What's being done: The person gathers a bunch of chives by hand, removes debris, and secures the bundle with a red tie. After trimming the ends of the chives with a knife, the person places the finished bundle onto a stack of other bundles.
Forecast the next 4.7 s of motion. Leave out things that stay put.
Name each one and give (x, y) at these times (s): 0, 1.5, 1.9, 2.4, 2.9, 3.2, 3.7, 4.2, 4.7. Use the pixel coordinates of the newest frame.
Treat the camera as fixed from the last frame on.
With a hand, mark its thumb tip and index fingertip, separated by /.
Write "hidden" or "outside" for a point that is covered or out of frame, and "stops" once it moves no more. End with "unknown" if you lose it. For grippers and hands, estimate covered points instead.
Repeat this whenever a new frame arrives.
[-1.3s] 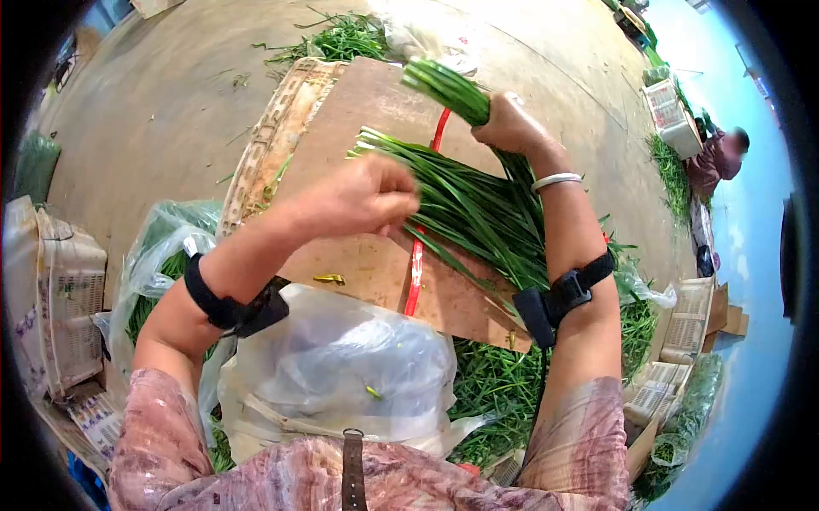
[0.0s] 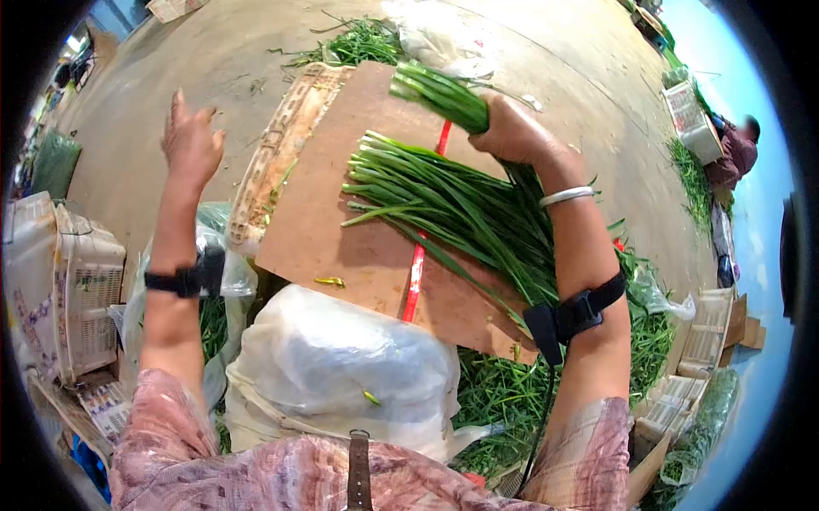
bunch of trimmed chives: (484, 118) (466, 173) (500, 180) stops
bunch of long leafy chives: hidden hidden hidden hidden hidden hidden (172, 380) (172, 380) (152, 366)
left hand: (230, 116)/(226, 89) (396, 215)/(392, 230) (369, 138)/(378, 123) (315, 123)/(330, 110) (179, 339)/(162, 299) (157, 380)/(150, 358) (170, 396)/(156, 383) (216, 375)/(208, 370) (165, 377)/(161, 373)
right hand: (474, 136)/(476, 116) (411, 188)/(439, 123) (409, 190)/(439, 128) (414, 191)/(442, 112) (496, 444)/(476, 436) (539, 429)/(546, 409) (237, 385)/(223, 357) (178, 382)/(170, 366) (153, 377)/(122, 358)

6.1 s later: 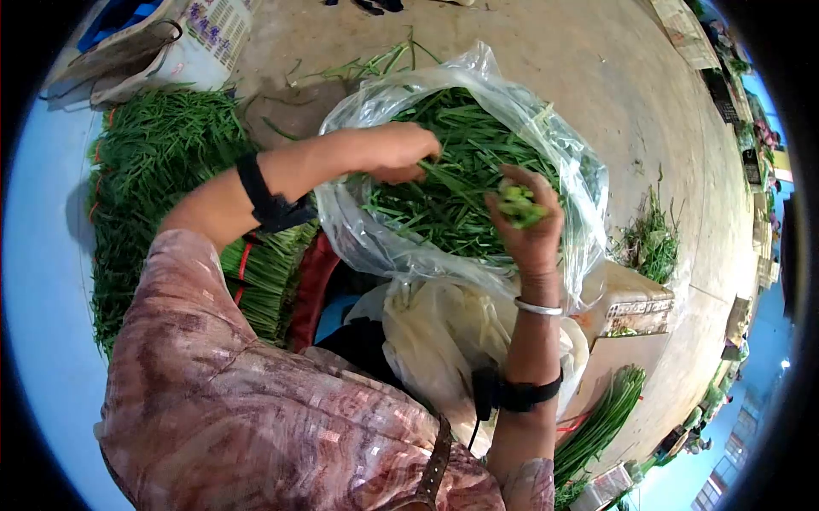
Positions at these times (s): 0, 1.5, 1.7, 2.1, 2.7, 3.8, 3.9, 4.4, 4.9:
bunch of long leafy chives: (493, 198) (504, 499) (500, 501) (497, 506) (502, 509) (503, 505) (503, 505) (503, 500) (505, 499)
left hand: (418, 164)/(430, 158) (510, 508)/(477, 505) (456, 501)/(464, 492) (469, 478)/(475, 477) (475, 490)/(489, 474) (482, 481)/(482, 468) (482, 480)/(482, 470) (482, 475)/(483, 463) (476, 475)/(478, 466)
right hand: (488, 199)/(506, 163) outside outside/(532, 509) outside (478, 506)/(489, 502) (480, 494)/(488, 491) (478, 495)/(487, 493) (465, 500)/(468, 504) outside

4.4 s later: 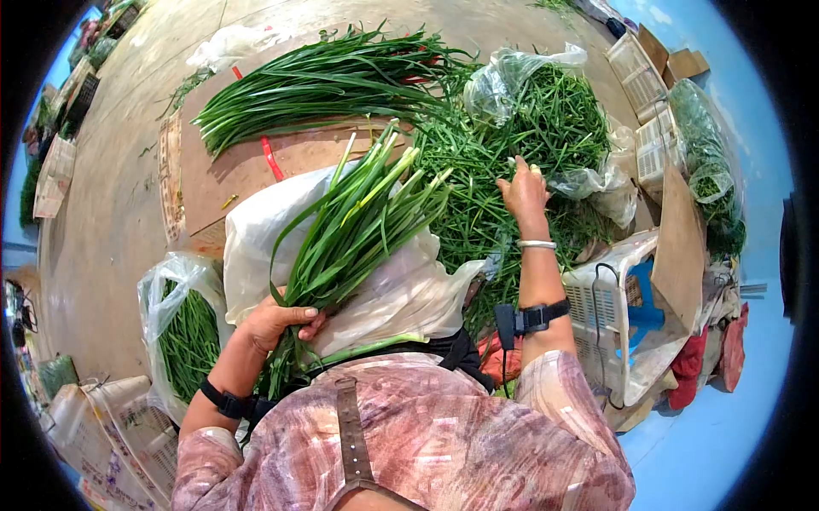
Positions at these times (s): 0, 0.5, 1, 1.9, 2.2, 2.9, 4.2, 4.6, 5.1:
bunch of long leafy chives: (346, 240) (342, 244) (343, 252) (346, 254) (344, 253) (340, 257) (276, 269) (284, 275) (291, 271)
left hand: (316, 311)/(319, 300) (322, 318)/(325, 304) (322, 320)/(321, 295) (320, 318)/(320, 291) (318, 317)/(318, 298) (313, 321)/(316, 297) (252, 292)/(254, 257) (262, 321)/(256, 245) (272, 324)/(257, 247)
right hand: (500, 172)/(510, 157) (518, 165)/(515, 165) (412, 144)/(412, 152) (400, 149)/(406, 147) (448, 145)/(448, 131) (497, 164)/(508, 144) (342, 262)/(318, 241) (362, 183)/(360, 180) (357, 284)/(335, 265)

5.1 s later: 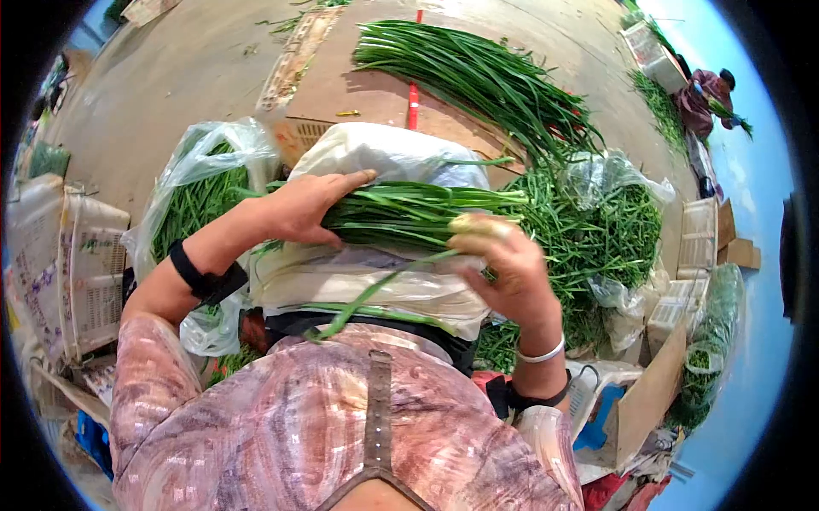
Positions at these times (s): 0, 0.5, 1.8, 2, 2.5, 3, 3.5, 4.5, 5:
bunch of long leafy chives: (390, 212) (394, 223) (426, 223) (493, 228) (663, 259) (644, 117) (470, 27) (551, 141) (545, 178)
left hand: (335, 245)/(375, 170) (333, 236)/(378, 191) (321, 148)/(339, 123) (368, 147)/(387, 102) (590, 447)/(598, 407) (707, 213)/(697, 180) (480, 82)/(490, 54) (508, 143)/(556, 61) (462, 152)/(475, 132)
right hand: (463, 261)/(463, 235) (481, 252)/(483, 181) (557, 275)/(563, 261) (623, 307)/(633, 293) (705, 355)/(712, 352) (633, 263)/(661, 252) (465, 93)/(502, 53) (568, 133)/(554, 110) (571, 167)/(549, 149)

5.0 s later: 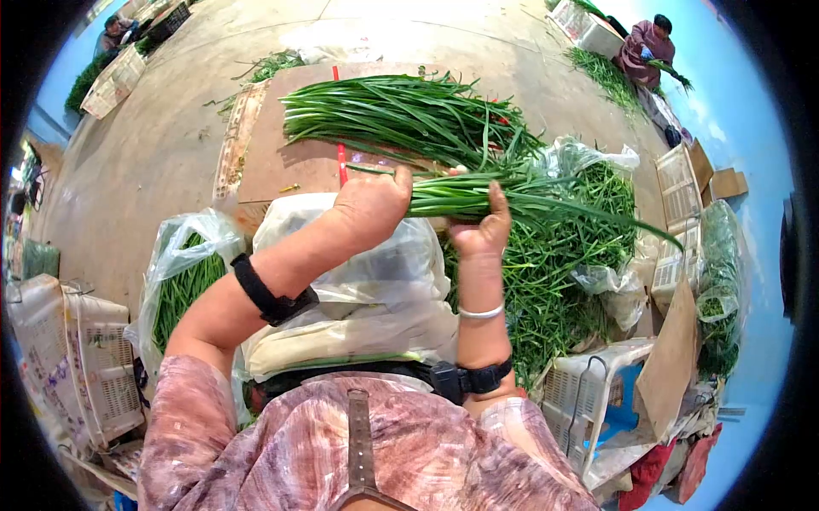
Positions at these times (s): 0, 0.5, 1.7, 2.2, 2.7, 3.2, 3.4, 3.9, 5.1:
bunch of long leafy chives: (480, 197) (402, 293) (373, 88) (385, 96) (390, 104) (401, 98) stops
left hand: (385, 202)/(392, 179) (376, 332)/(366, 338) (226, 77)/(248, 79) (298, 74)/(284, 60) (344, 89)/(338, 76) (347, 90)/(340, 79) (344, 90)/(338, 78) (344, 90)/(337, 79) (271, 109)/(268, 90)
right hand: (498, 179)/(474, 168) (554, 304)/(571, 300) (374, 75)/(369, 63) (352, 92)/(352, 86) (425, 107)/(406, 77) (403, 183)/(387, 158) (494, 225)/(481, 212) (416, 171)/(407, 159) (432, 198)/(422, 187)

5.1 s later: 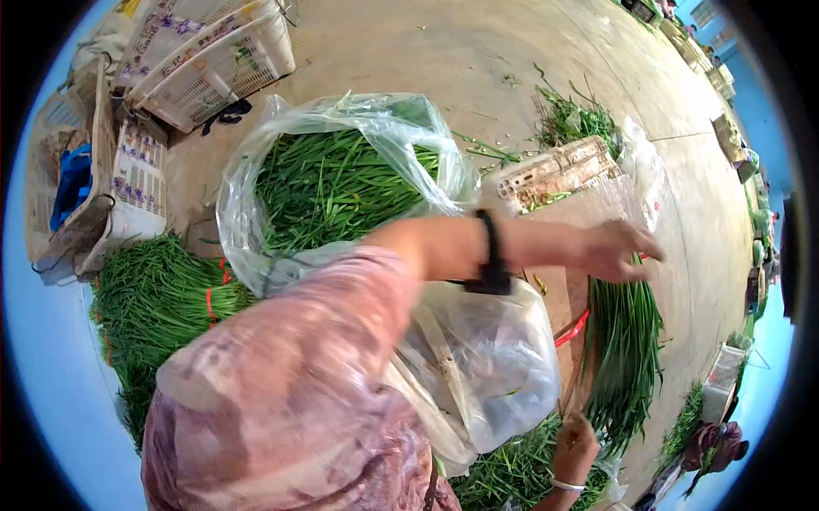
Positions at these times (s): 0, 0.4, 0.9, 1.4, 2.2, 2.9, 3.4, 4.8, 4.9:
clear plastic bag of chives: (343, 185) (320, 177) (366, 155) (373, 175) (344, 199) (357, 201) (362, 189) (348, 193) (350, 193)
left hand: (637, 278)/(649, 255) (369, 148)/(370, 156) (412, 75)/(405, 59) (392, 82)/(389, 81) (326, 124)/(319, 131) (373, 108)/(368, 110) (374, 116)/(387, 114) (420, 171)/(417, 139) (422, 182)/(417, 142)
right hand: (568, 428)/(575, 414) (425, 235)/(426, 206) (443, 142)/(457, 109) (452, 156)/(458, 157) (390, 144)/(413, 149) (425, 158)/(436, 166) (432, 179)/(442, 173) (435, 197)/(439, 195) (434, 204)/(439, 200)

